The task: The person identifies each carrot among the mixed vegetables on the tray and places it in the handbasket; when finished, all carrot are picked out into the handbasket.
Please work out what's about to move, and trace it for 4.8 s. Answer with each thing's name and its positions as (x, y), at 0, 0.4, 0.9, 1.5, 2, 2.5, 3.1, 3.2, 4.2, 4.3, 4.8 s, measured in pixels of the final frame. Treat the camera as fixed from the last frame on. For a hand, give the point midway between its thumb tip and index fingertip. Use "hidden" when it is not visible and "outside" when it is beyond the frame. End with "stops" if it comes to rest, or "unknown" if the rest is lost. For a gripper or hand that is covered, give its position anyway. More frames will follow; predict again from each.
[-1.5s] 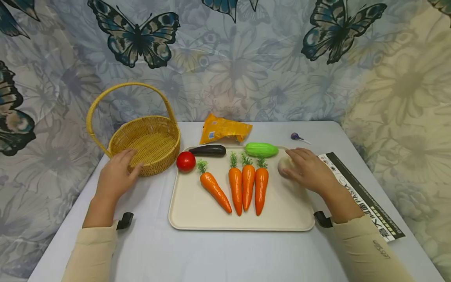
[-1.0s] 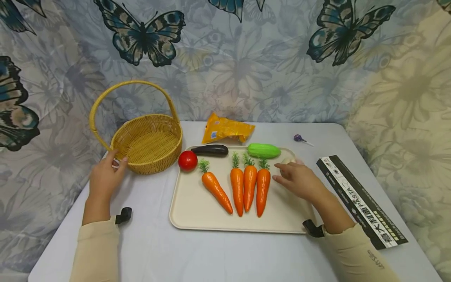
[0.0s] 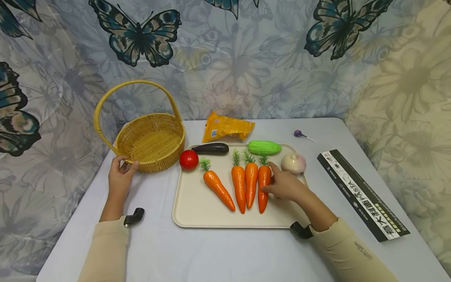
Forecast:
orange carrot with green top: (264, 185) (264, 185) (263, 172) (242, 153) (218, 146) (195, 144) (168, 136) (164, 135) (141, 141) (141, 141) (142, 146)
right hand: (272, 176) (270, 178) (270, 165) (248, 152) (224, 145) (200, 143) (173, 136) (168, 135) (147, 142) (148, 143) (148, 147)

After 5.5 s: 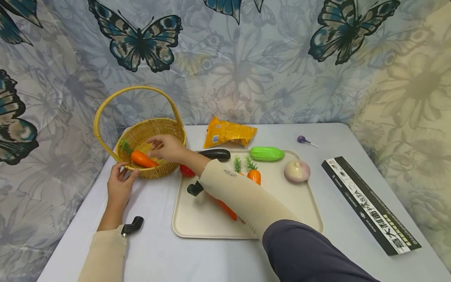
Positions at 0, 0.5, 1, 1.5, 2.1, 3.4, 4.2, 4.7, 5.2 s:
orange carrot with green top: (254, 179) (254, 179) (254, 179) (254, 179) (253, 194) (244, 173) (209, 155) (185, 147) (167, 138)
right hand: (152, 148) (183, 156) (224, 165) (254, 177) (260, 183) (254, 168) (216, 150) (192, 143) (172, 134)

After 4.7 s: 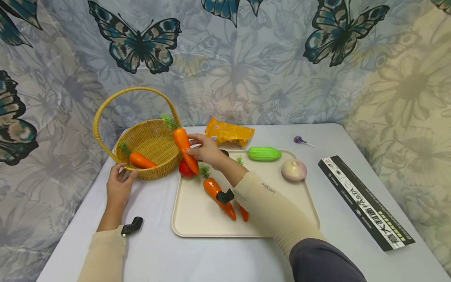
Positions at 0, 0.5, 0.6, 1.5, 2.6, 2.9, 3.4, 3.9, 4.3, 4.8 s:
orange carrot with green top: (185, 146) (166, 138) (163, 137) (149, 142) (159, 148) stops
right hand: (191, 143) (171, 134) (169, 133) (157, 140) (169, 142) (188, 146) (215, 153) (236, 164) (248, 172) (249, 181)

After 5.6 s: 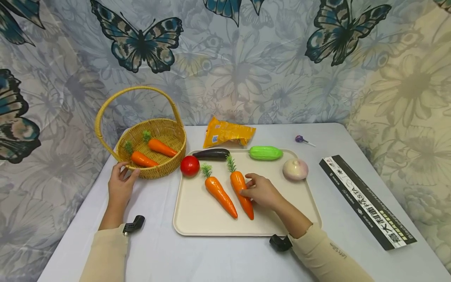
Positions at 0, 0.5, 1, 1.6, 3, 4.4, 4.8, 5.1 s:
orange carrot with green top: (241, 191) (237, 178) (223, 167) (203, 156) (161, 131) (158, 145) (162, 147) (162, 147)
right hand: (248, 186) (243, 173) (229, 162) (209, 151) (167, 127) (159, 140) (169, 137) (182, 142)

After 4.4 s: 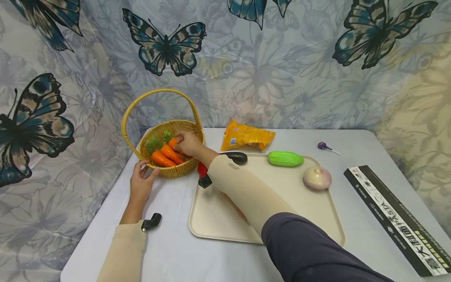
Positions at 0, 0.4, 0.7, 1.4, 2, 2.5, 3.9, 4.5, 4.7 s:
orange carrot with green top: (238, 201) (238, 201) (238, 201) (238, 201) (238, 201) (239, 199) (228, 177) (212, 160) (208, 157)
right hand: (179, 141) (188, 139) (201, 144) (236, 168) (248, 185) (244, 193) (234, 177) (220, 161) (216, 158)

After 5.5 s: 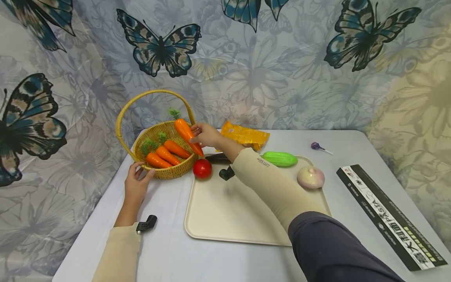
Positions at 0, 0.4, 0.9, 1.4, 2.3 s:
orange carrot with green top: (188, 136) (180, 129) (180, 132) (180, 133) (181, 142)
right hand: (195, 135) (187, 129) (186, 132) (188, 134) (192, 135)

